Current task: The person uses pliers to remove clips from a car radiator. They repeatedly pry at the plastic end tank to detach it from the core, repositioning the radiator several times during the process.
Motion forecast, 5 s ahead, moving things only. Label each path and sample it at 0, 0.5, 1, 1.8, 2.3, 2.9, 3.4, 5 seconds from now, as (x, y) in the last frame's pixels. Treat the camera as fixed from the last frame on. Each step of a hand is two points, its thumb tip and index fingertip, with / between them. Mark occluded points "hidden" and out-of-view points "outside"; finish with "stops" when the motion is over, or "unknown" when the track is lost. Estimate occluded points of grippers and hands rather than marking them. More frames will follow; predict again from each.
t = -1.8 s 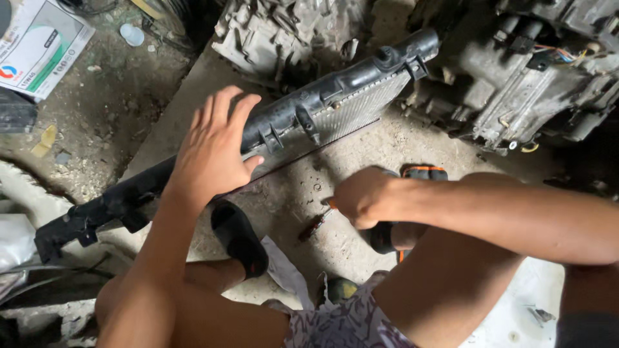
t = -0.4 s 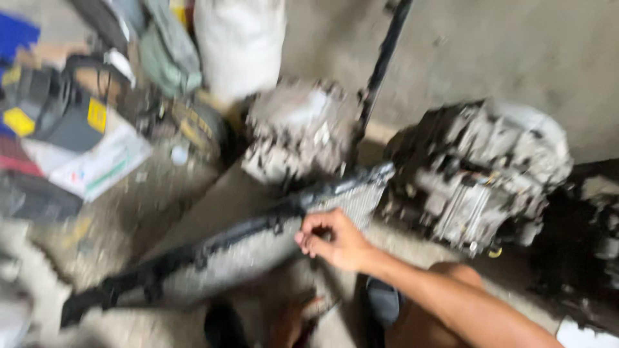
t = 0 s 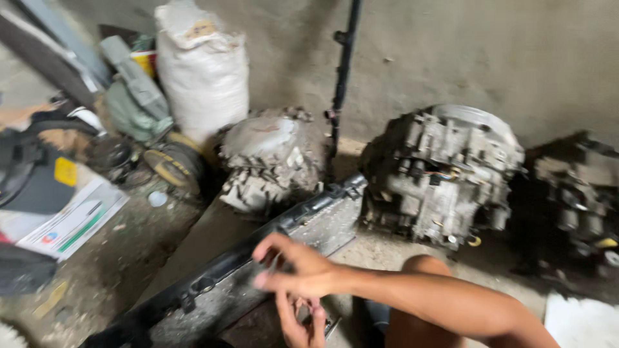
car radiator with black plastic end tank: (242, 278) (242, 278) (242, 278) (244, 271) (229, 278) (247, 279) (251, 282) (239, 279)
left hand: (324, 293)/(306, 285) (285, 299)/(275, 282) (293, 314)/(287, 286) (239, 271)/(240, 247) (230, 278)/(215, 260) (224, 280)/(207, 261) (224, 280)/(209, 262) (312, 339)/(304, 327)
right hand: (264, 283)/(266, 265) (281, 329)/(250, 322) (253, 318)/(267, 316) (283, 307)/(295, 294) (312, 265)/(316, 253) (302, 288)/(310, 277) (304, 280)/(311, 269) (328, 295)/(330, 283)

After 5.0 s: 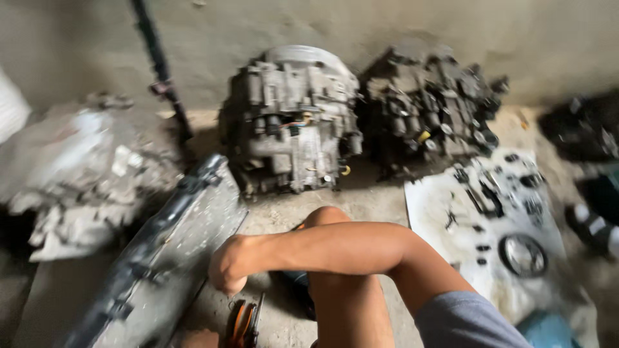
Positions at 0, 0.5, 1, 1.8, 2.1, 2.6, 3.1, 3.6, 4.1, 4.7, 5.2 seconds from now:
car radiator with black plastic end tank: (140, 307) (140, 307) (140, 307) (140, 307) (140, 307) (140, 307) (140, 307) (140, 307) (140, 307) outside outside
orange and black pliers: (242, 324) (242, 324) (242, 324) (239, 315) (238, 311) (248, 318) (217, 315) (212, 301) (205, 309) (203, 313) (208, 309)
right hand: (227, 291)/(225, 277) (208, 271)/(183, 262) (198, 280)/(193, 280) (232, 295)/(212, 261) (244, 332)/(257, 298) (250, 335)/(241, 325) (230, 333)/(212, 319) (236, 338)/(225, 335) outside outside outside

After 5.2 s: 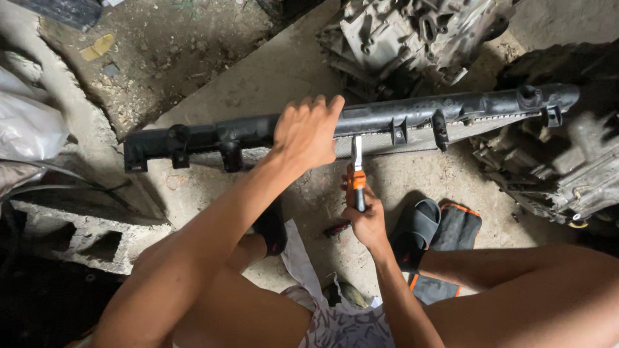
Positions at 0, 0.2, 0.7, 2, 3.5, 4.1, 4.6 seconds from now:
car radiator with black plastic end tank: (348, 129) (349, 129) (349, 132) (349, 130) (351, 130) (346, 134) (335, 142)
orange and black pliers: (357, 178) (357, 178) (357, 178) (354, 180) (350, 181) (337, 179) (330, 177)
left hand: (323, 142)/(330, 104) (325, 138)/(335, 98) (324, 144)/(331, 103) (326, 145)/(332, 103) (325, 143)/(331, 102) (326, 143)/(325, 105) (322, 142)/(317, 100)
right hand: (345, 214)/(349, 207) (345, 211)/(347, 205) (350, 202)/(349, 179) (344, 216)/(355, 188) (338, 219)/(342, 193) (331, 218)/(340, 191) (324, 216)/(336, 195)

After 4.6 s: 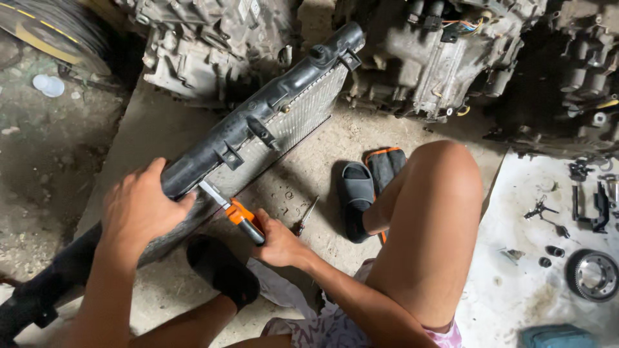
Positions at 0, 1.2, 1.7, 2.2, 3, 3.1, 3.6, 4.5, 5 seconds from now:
car radiator with black plastic end tank: (203, 189) (203, 189) (214, 163) (223, 143) (198, 173) (199, 173) (208, 172) (206, 171) (205, 165)
orange and black pliers: (236, 212) (235, 211) (228, 201) (222, 189) (234, 196) (233, 198) (295, 165) (348, 91) (349, 89)

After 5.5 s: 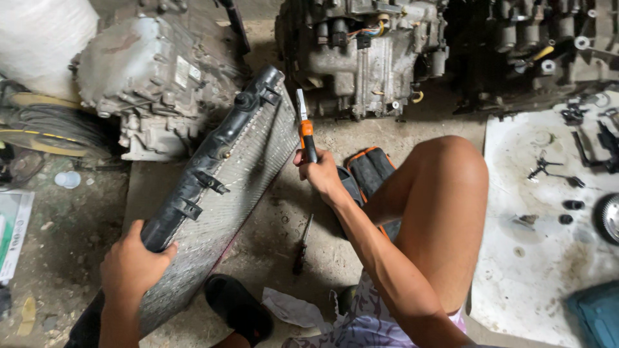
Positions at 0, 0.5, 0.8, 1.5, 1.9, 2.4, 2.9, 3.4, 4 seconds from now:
car radiator with black plastic end tank: (192, 224) (191, 224) (194, 218) (180, 236) (131, 278) (149, 267) (137, 272) (123, 286) (173, 241)
orange and black pliers: (306, 128) (296, 98) (231, 43) (212, 58) (214, 61) (210, 64) (226, 57) (222, 69) (213, 77)
left hand: (175, 245)/(147, 230) (178, 245)/(146, 227) (179, 242)/(149, 219) (184, 241)/(153, 210) (194, 223)/(173, 194) (299, 262)/(299, 231) (314, 254)/(305, 221) (193, 245)/(183, 218) (177, 246)/(143, 224)
right hand: (301, 168)/(297, 161) (293, 152)/(288, 135) (253, 121)/(242, 109) (225, 129)/(220, 110) (239, 116)/(232, 93) (240, 102)/(225, 85) (247, 103)/(231, 88) (243, 115)/(229, 96) (223, 138)/(220, 115)

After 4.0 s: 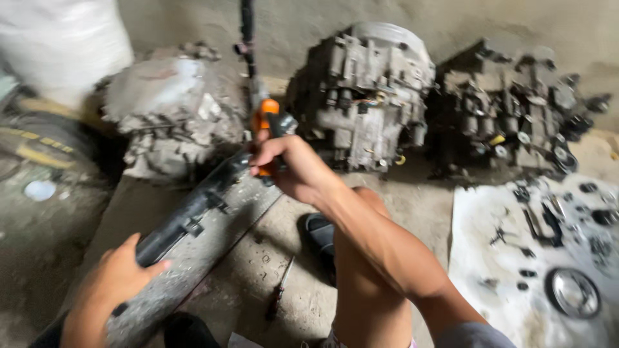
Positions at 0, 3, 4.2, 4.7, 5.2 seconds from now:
car radiator with black plastic end tank: (179, 253) (189, 248) (194, 240) (192, 238) (197, 236)
orange and black pliers: (266, 110) (264, 260) (248, 255) stops
left hand: (170, 264)/(137, 237) (198, 246)/(177, 233) (202, 243)/(177, 214) (202, 243)/(182, 223) (202, 243)/(183, 224)
right hand: (262, 160)/(262, 141) (289, 300)/(272, 290) (266, 295)/(255, 285) (268, 293)/(254, 281) (266, 292)/(257, 281)

